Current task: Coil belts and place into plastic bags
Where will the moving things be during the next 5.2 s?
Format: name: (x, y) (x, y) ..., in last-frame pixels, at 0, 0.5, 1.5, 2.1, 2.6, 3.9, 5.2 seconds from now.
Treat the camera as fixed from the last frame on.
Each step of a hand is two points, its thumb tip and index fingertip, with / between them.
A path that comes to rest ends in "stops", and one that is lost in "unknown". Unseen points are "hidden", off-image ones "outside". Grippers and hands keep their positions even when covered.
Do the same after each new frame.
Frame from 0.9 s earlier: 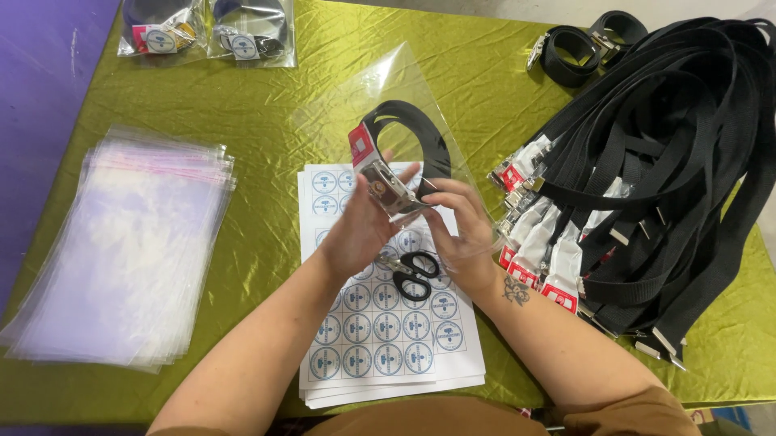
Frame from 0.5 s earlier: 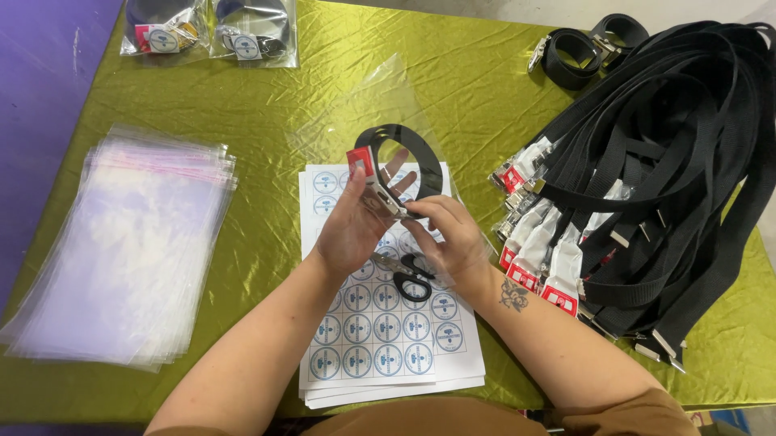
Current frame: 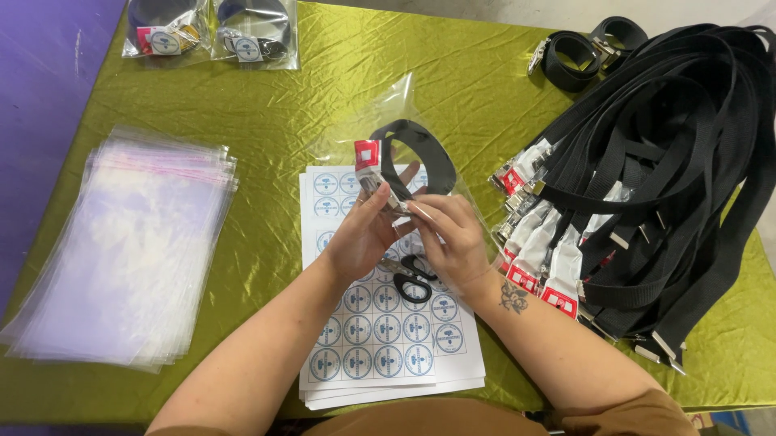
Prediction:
coiled black belt in clear plastic bag: (403, 163) (402, 161) (392, 155) (388, 154) (396, 155) (406, 181) (375, 156)
left hand: (383, 184)/(398, 156) (381, 185)/(389, 152) (397, 189)/(397, 145) (396, 190)/(394, 153) (406, 194)/(410, 169) (346, 158)/(326, 127) (374, 274)/(357, 240)
right hand: (415, 212)/(408, 204) (411, 215)/(412, 208) (413, 217)/(428, 183) (411, 214)/(407, 192) (404, 220)/(406, 208) (411, 213)/(408, 200) (420, 282)/(420, 266)

